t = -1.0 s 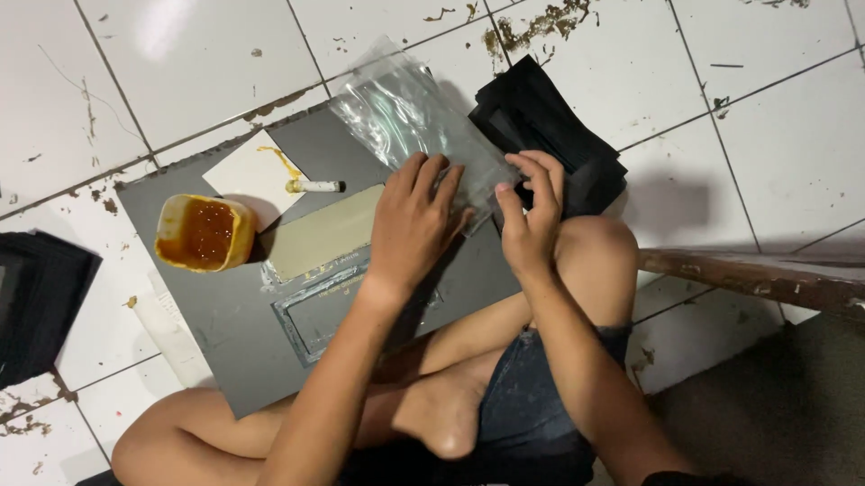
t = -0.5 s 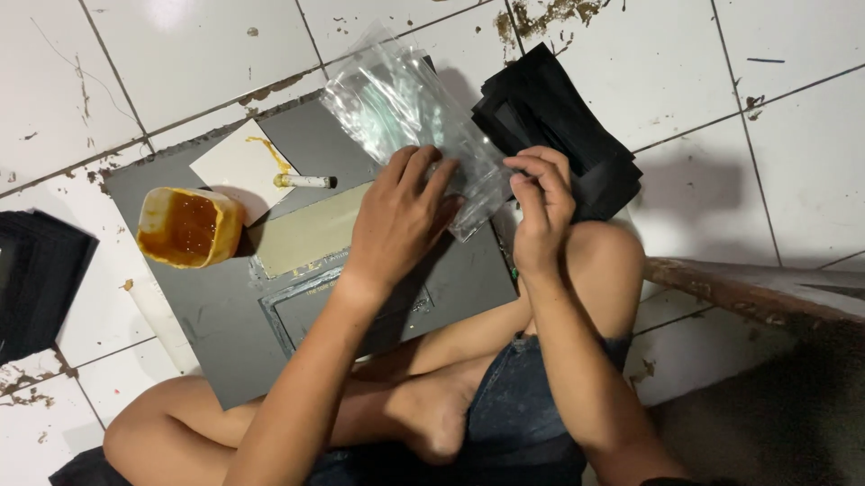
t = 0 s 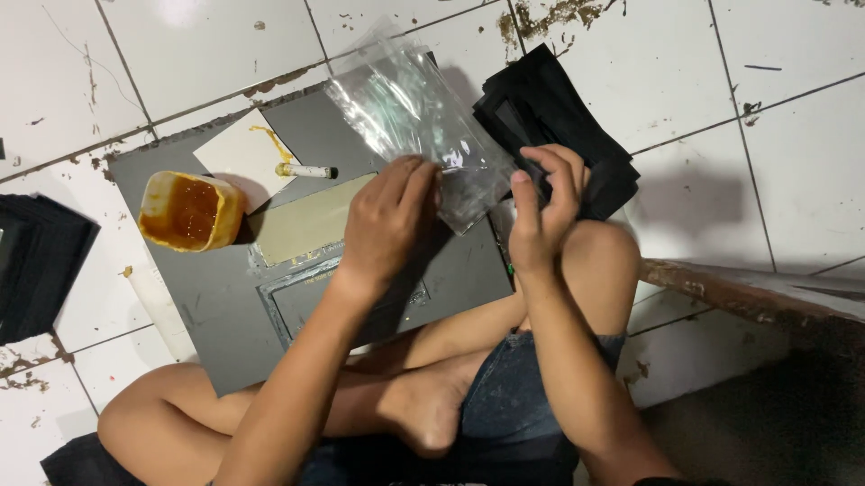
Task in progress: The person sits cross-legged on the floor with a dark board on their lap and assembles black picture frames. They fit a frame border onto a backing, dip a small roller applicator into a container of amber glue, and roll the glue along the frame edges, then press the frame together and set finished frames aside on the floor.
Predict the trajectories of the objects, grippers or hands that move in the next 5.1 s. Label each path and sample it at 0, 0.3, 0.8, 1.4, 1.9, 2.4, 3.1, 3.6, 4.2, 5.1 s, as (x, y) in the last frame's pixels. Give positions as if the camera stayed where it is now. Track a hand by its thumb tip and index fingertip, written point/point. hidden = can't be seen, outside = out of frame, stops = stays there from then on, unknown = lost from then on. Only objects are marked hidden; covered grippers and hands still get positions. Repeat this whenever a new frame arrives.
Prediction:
clear plastic sheet: (422, 132) (414, 131) (409, 146) (206, 357) (320, 365) (357, 342) (357, 301) (342, 292) (333, 289) (325, 291)
left hand: (437, 170)/(434, 160) (442, 169)/(439, 163) (381, 137)/(395, 139) (88, 376)/(116, 343) (255, 395)/(238, 361) (294, 351)/(298, 327) (288, 306)/(294, 284) (291, 305)/(295, 284) (272, 313)/(273, 288) (265, 318)/(246, 296)
right hand: (514, 169)/(517, 151) (457, 199)/(485, 167) (473, 175)/(473, 171) (448, 255)/(451, 216) (427, 335)/(393, 292) (426, 312)/(399, 281) (416, 270)/(406, 258) (402, 273)/(394, 256) stops

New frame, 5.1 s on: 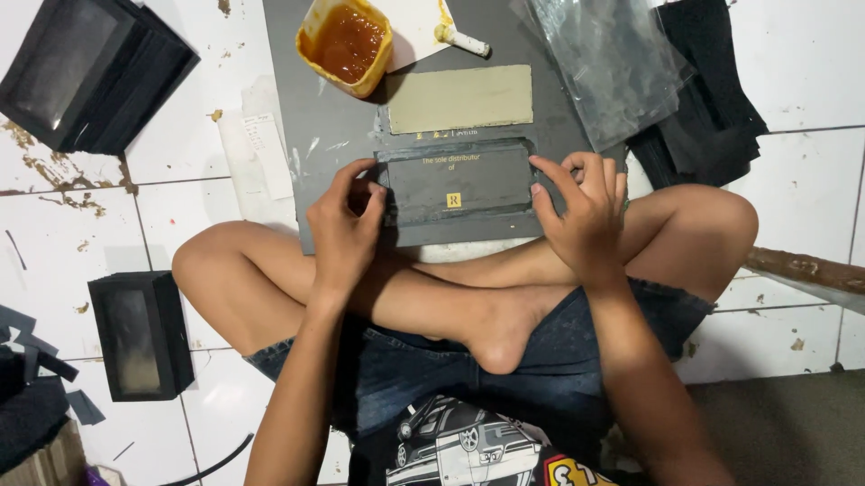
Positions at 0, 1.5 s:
left hand: (383, 194)/(376, 163) (367, 168)/(347, 164)
right hand: (534, 184)/(531, 159) (371, 213)/(373, 204)

